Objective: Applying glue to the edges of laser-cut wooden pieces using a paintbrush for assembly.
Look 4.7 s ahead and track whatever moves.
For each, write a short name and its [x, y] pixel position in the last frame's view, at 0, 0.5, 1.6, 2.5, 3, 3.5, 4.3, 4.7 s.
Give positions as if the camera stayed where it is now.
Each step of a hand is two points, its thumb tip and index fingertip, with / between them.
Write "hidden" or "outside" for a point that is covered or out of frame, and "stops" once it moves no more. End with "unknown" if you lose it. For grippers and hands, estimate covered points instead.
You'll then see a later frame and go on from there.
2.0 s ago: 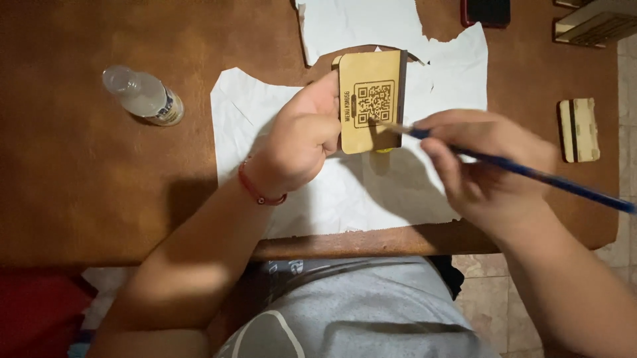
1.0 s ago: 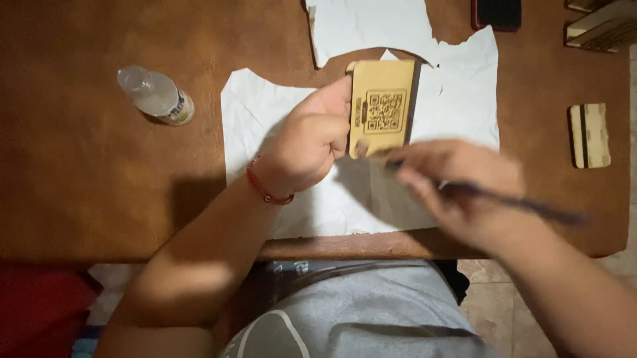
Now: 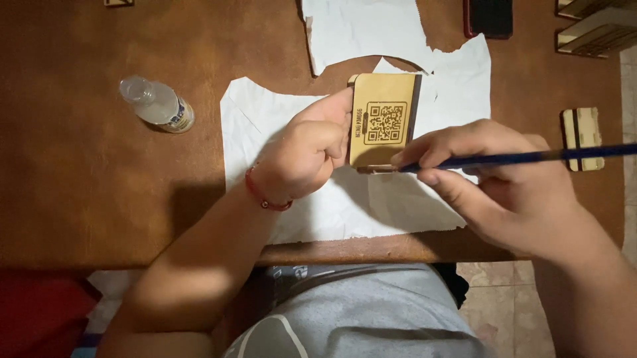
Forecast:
wooden napkin holder with QR code: [383, 120] [384, 123] [388, 133] stops
blue paintbrush: [503, 159] [510, 67] [517, 97] [529, 133] [532, 120] [535, 130] [535, 174] [530, 240]
left hand: [334, 156]/[392, 111] [348, 153]/[409, 101] [353, 157]/[415, 111] [340, 164]/[408, 118] [357, 154]/[416, 110] [337, 164]/[377, 144] [341, 166]/[407, 120] [337, 163]/[404, 127]
right hand: [425, 175]/[424, 163] [414, 92]/[418, 91] [415, 140]/[417, 134] [463, 168]/[469, 160] [462, 136]/[476, 149] [464, 147]/[517, 182] [487, 190]/[476, 182] [454, 224]/[454, 217]

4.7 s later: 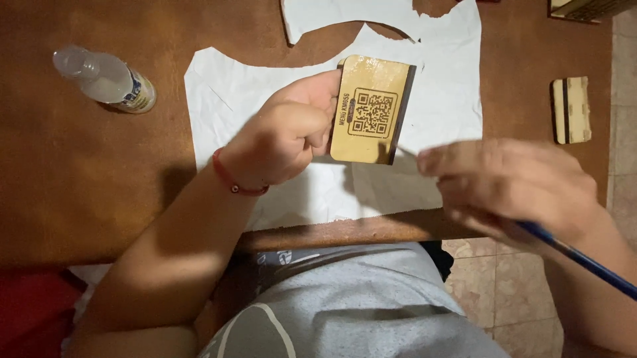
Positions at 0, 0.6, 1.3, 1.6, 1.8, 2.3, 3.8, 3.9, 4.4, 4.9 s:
wooden napkin holder with QR code: [371, 109] [367, 110] [369, 111] [366, 109] [368, 109] [364, 109] [369, 113] [368, 113] [364, 112] [382, 65]
blue paintbrush: [523, 223] [519, 155] [536, 105] [493, 208] [519, 209] [485, 208] [536, 52] [531, 75] [489, 191] [604, 69]
left hand: [315, 144]/[389, 101] [324, 143]/[393, 94] [322, 145]/[391, 100] [336, 147]/[394, 96] [333, 148]/[397, 94] [330, 149]/[388, 102] [338, 142]/[391, 102] [353, 140]/[402, 87] [335, 148]/[385, 104] [322, 154]/[386, 46]
right hand: [442, 207]/[442, 199] [444, 114]/[449, 140] [456, 94]/[462, 110] [420, 204]/[426, 201] [444, 212]/[443, 208] [416, 201]/[421, 201] [487, 37]/[499, 67] [464, 88]/[476, 95] [411, 187]/[421, 191] [595, 56]/[617, 49]

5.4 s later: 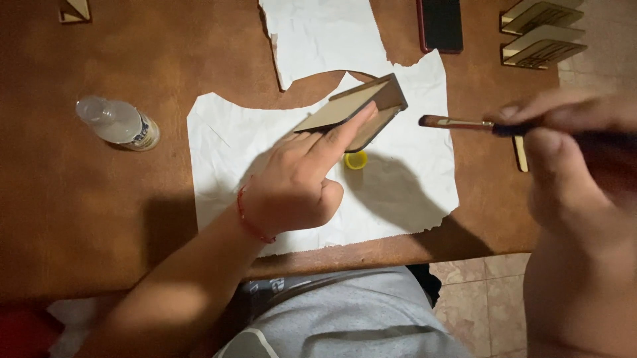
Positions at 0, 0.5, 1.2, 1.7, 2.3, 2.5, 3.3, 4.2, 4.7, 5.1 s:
wooden napkin holder with QR code: [356, 112] [356, 112] [355, 116] [354, 110] [345, 111] [339, 109] [333, 103] [338, 109] stops
blue paintbrush: [542, 131] [547, 176] [552, 176] [521, 190] [472, 213] [459, 218] [414, 255] [430, 243] [455, 226] [485, 239]
left hand: [318, 180]/[367, 112] [318, 176]/[368, 114] [320, 177]/[371, 119] [325, 183]/[356, 88] [307, 169]/[356, 76] [308, 169]/[351, 85] [312, 161]/[342, 79] [323, 161]/[345, 80] [315, 167]/[346, 80] [317, 161]/[343, 84]
right hand: [544, 131]/[557, 123] [512, 175]/[530, 165] [555, 175]/[578, 174] [501, 192]/[502, 189] [422, 186]/[419, 173] [394, 186]/[392, 178] [365, 219]/[366, 208] [376, 218]/[367, 215] [391, 214]/[388, 202] [453, 233]/[443, 223]

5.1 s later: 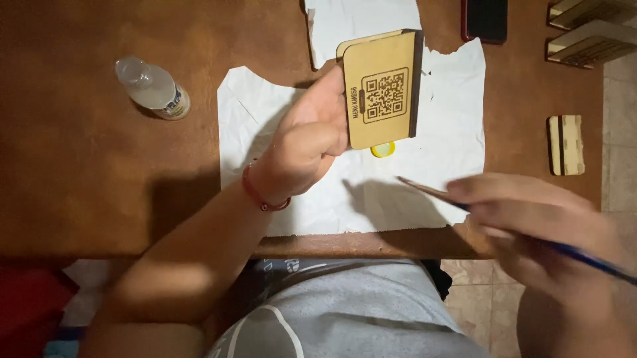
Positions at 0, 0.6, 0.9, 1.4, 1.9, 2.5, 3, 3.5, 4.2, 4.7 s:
wooden napkin holder with QR code: [381, 91] [365, 189] [344, 168] [319, 154] [361, 148] [330, 108] [347, 127] [332, 105] [342, 151] [340, 159]
blue paintbrush: [527, 236] [557, 274] [522, 274] [525, 281] [532, 270] [513, 155] [453, 150] [496, 117] [544, 165] [513, 206]
left hand: [353, 142]/[388, 62] [344, 213]/[348, 201] [331, 192]/[293, 187] [276, 198]/[279, 182] [299, 187]/[373, 123] [294, 151]/[319, 77] [319, 171]/[358, 131] [313, 159]/[335, 146] [281, 137]/[335, 165] [290, 137]/[352, 131]
right hand: [492, 226]/[481, 216] [554, 278]/[548, 268] [536, 285]/[529, 274] [529, 286]/[521, 278] [538, 273]/[527, 263] [455, 152]/[459, 150] [418, 151]/[417, 146] [459, 113]/[460, 131] [524, 166]/[531, 151] [460, 209]/[450, 199]

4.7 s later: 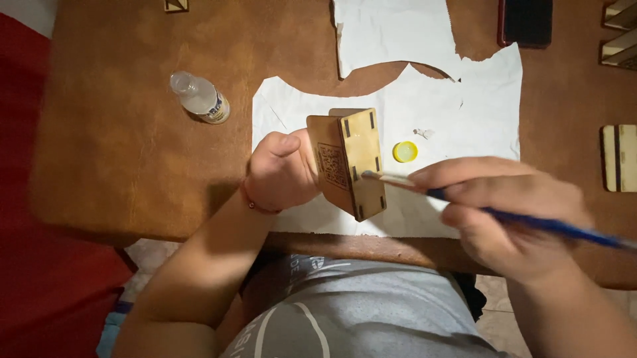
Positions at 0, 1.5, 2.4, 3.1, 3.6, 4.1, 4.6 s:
wooden napkin holder with QR code: [346, 163] [351, 180] [346, 184] [347, 182] [346, 182] [345, 170] [344, 174]
blue paintbrush: [503, 214] [496, 217] [497, 259] [534, 172] [525, 215] [505, 264] [517, 193]
left hand: [300, 141]/[360, 137] [305, 150]/[370, 147] [299, 153]/[342, 194] [300, 152]/[332, 186] [298, 154]/[331, 192] [300, 150]/[368, 138] [299, 154]/[362, 144]
right hand: [449, 213]/[442, 204] [417, 215]/[433, 207] [413, 241]/[425, 224] [428, 189]/[444, 168] [407, 245]/[419, 240] [445, 256]/[422, 223] [412, 197]/[422, 203]

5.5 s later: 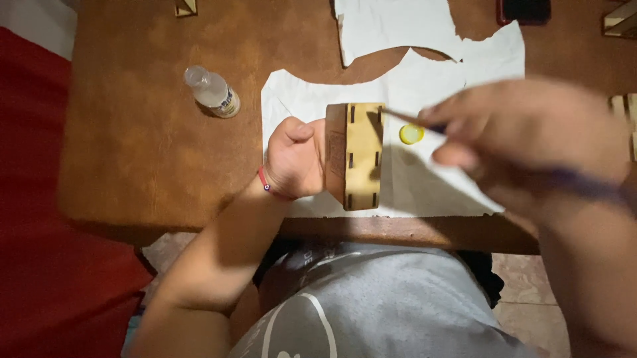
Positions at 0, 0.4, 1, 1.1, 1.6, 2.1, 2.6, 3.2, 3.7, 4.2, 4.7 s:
blue paintbrush: [518, 162] [494, 263] [496, 184] [488, 233] [515, 66] [525, 36] [511, 121] [491, 268] [499, 142] [491, 244] [503, 134]
right hand: [436, 157]/[434, 130] [390, 248]/[397, 232] [398, 168]/[399, 138] [396, 217]/[406, 222] [423, 64]/[428, 74] [451, 31]/[448, 68] [426, 165]/[441, 142] [399, 243]/[398, 214] [437, 137]/[447, 134] [417, 228]/[425, 210] [425, 137]/[448, 132]

